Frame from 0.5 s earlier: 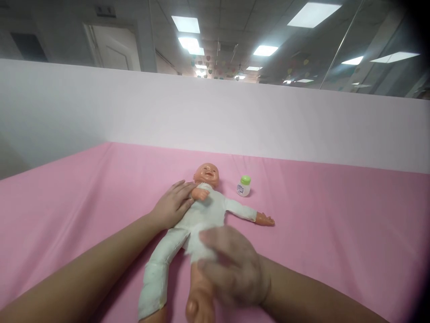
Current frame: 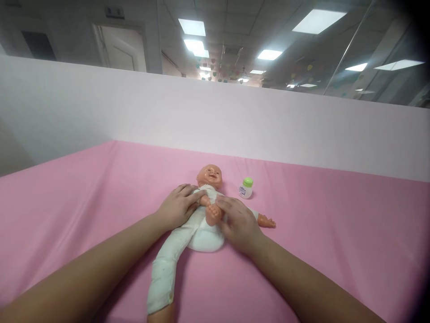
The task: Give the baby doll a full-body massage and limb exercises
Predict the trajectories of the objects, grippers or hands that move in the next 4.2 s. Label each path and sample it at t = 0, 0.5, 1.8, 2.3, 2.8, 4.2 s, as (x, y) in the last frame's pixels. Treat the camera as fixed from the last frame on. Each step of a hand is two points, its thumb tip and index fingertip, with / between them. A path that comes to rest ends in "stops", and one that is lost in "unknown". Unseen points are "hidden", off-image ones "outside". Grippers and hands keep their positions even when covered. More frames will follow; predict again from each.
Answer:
left hand: (197, 203)/(206, 192) (174, 182)/(173, 186) (182, 184)/(183, 181) (196, 194)/(198, 184) (202, 203)/(210, 194) (201, 202)/(211, 192)
right hand: (219, 217)/(214, 205) (198, 322)/(201, 307) (211, 276)/(211, 268) (199, 299)/(199, 287) (221, 212)/(216, 199) (222, 213)/(216, 197)

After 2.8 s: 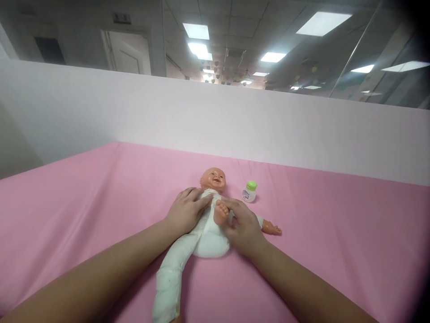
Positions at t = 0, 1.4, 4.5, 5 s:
baby doll with white cloth body: (208, 224) (210, 224) (202, 221) (200, 215)
right hand: (224, 217)/(219, 203) (225, 218)/(220, 201) (236, 212)/(236, 205) (239, 206)/(240, 194)

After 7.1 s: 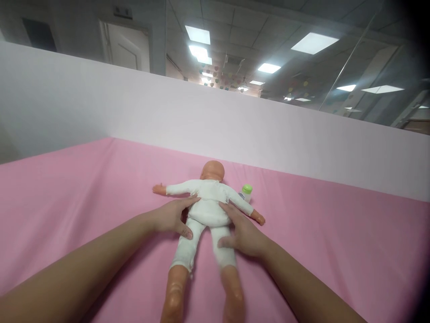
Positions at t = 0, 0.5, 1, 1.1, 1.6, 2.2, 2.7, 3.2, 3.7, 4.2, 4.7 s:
baby doll with white cloth body: (209, 207) (208, 209) (209, 225) (209, 225) (209, 226) stops
left hand: (192, 237)/(200, 196) (203, 227)/(204, 214) (205, 240)/(200, 240) (204, 237)/(198, 240) (202, 236)/(206, 236) (208, 236)/(206, 233) (211, 235)/(213, 227) (207, 229)/(212, 218) (206, 233)/(215, 211) (208, 234)/(213, 206) (208, 232)/(215, 207)
right hand: (220, 243)/(221, 203) (217, 236)/(216, 220) (214, 250)/(221, 248) (215, 250)/(221, 249) (212, 253)/(208, 240) (212, 247)/(210, 229) (213, 240)/(210, 223) (215, 234)/(212, 217) (215, 233)/(213, 212) (215, 234)/(214, 207) (214, 233)/(214, 207)

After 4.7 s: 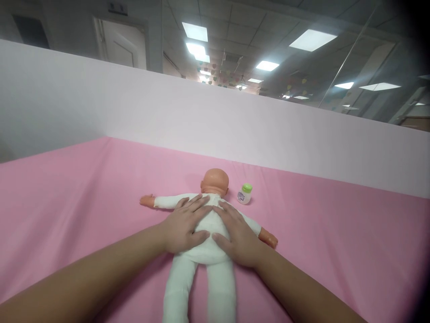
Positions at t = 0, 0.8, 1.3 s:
left hand: (208, 235)/(214, 208) (203, 215)/(202, 201) (197, 202)/(183, 216)
right hand: (214, 236)/(214, 208) (217, 231)/(218, 203) (218, 221)/(217, 207)

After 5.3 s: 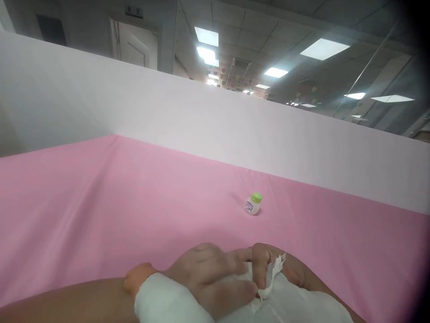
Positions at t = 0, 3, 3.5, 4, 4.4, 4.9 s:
baby doll with white cloth body: (269, 303) hidden (226, 265) (222, 244) (221, 228) (221, 224)

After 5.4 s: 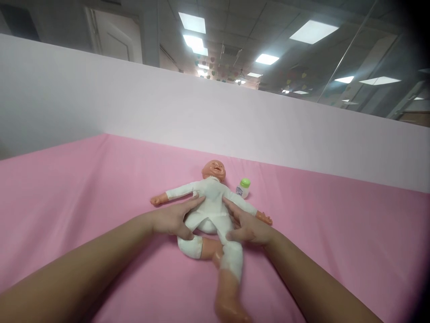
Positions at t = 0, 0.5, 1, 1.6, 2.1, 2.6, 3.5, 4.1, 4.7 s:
baby doll with white cloth body: (210, 206) (210, 207) (211, 207) (210, 211) (208, 224) (207, 222) (207, 226) (206, 225) (203, 223)
left hand: (190, 239)/(202, 197) (185, 228)/(206, 199) (208, 236)/(205, 196) (209, 252)/(204, 202) (199, 201)/(194, 206) (209, 153)/(212, 162) (208, 171)/(207, 167) (207, 170)/(205, 167) (210, 172)/(205, 167)
right hand: (228, 239)/(219, 197) (229, 237)/(221, 198) (217, 234)/(220, 196) (216, 241)/(218, 202) (225, 219)/(224, 216) (224, 163)/(218, 164) (219, 172)/(217, 168) (218, 172)/(216, 168) (211, 173)/(216, 169)

